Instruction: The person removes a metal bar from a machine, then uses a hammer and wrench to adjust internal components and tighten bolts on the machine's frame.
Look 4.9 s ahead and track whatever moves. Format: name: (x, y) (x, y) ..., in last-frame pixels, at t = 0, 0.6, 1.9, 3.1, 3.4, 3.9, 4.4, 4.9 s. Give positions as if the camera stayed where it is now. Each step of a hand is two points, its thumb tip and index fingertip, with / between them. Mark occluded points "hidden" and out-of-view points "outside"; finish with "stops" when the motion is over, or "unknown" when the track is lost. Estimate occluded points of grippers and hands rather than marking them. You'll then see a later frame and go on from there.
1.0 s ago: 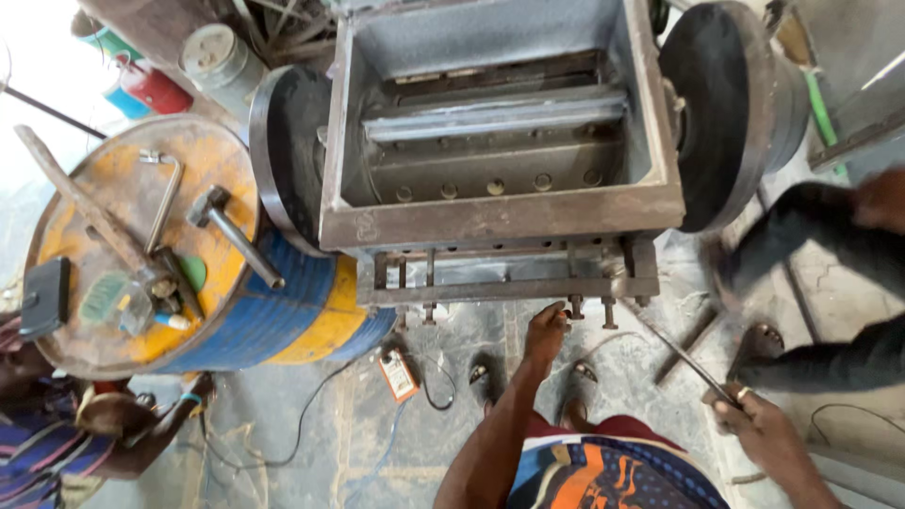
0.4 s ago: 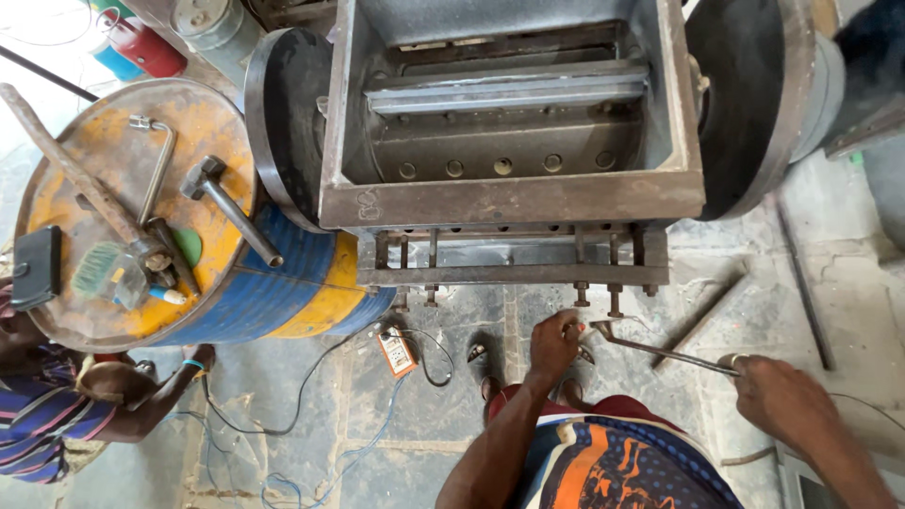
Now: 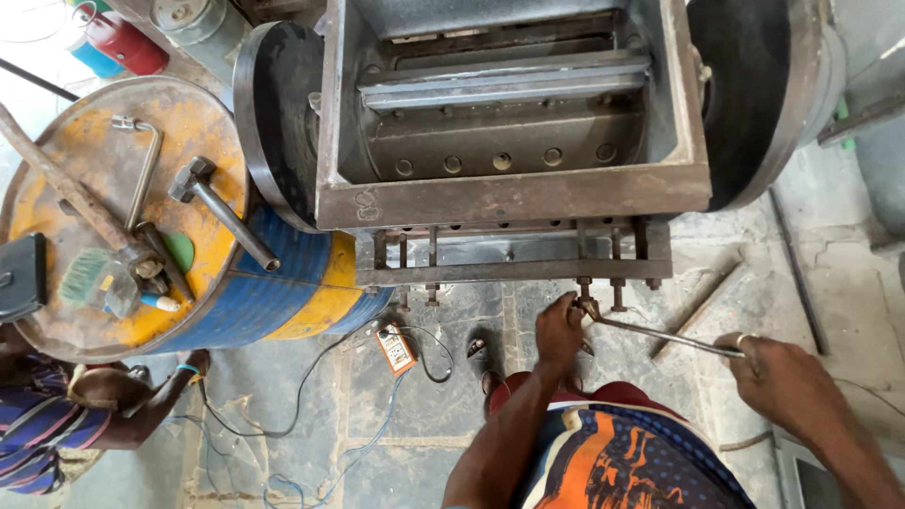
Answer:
long metal ring wrench: (662, 334) (641, 320) (653, 326) (418, 322) (385, 338) (469, 336) (502, 335) (489, 342)
left hand: (581, 307)/(577, 296) (575, 294)/(580, 288) (574, 302)/(576, 290) (414, 303)/(426, 298) (409, 293)/(419, 291) (424, 293)/(424, 288) (431, 290)/(432, 291) (418, 322)/(410, 310)
right hand: (735, 364)/(720, 345) (690, 347)/(687, 328) (699, 347)/(708, 332) (345, 367)/(353, 327) (306, 382)/(307, 351) (500, 385)/(488, 365) (548, 372)/(559, 339) (543, 357)/(547, 351)

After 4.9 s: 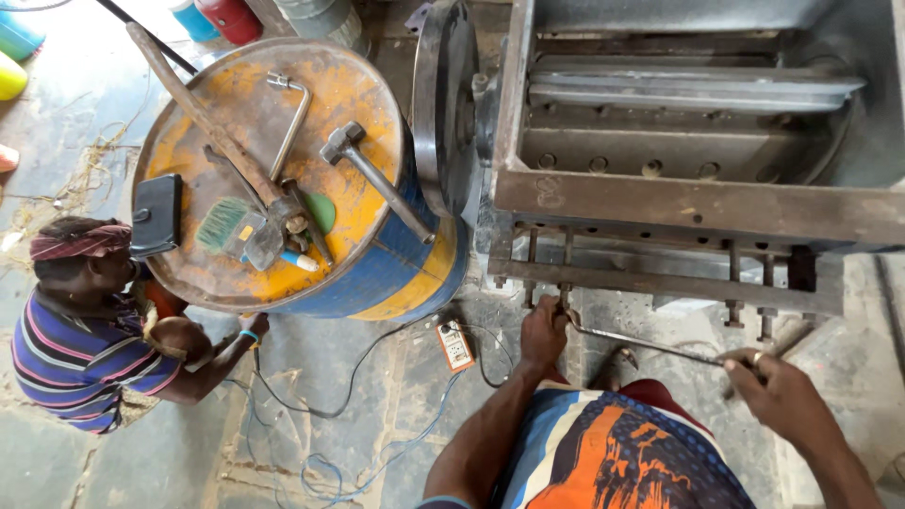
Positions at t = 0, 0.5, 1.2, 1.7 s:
long metal ring wrench: (653, 345) (696, 284) (573, 142) (549, 117)
left hand: (564, 317)/(557, 304) (573, 246)/(575, 240) (510, 75)/(501, 62) (539, 82)/(527, 77)
right hand: (727, 366)/(722, 361) (807, 307)/(797, 293) (624, 200)/(617, 211) (573, 149)/(579, 137)

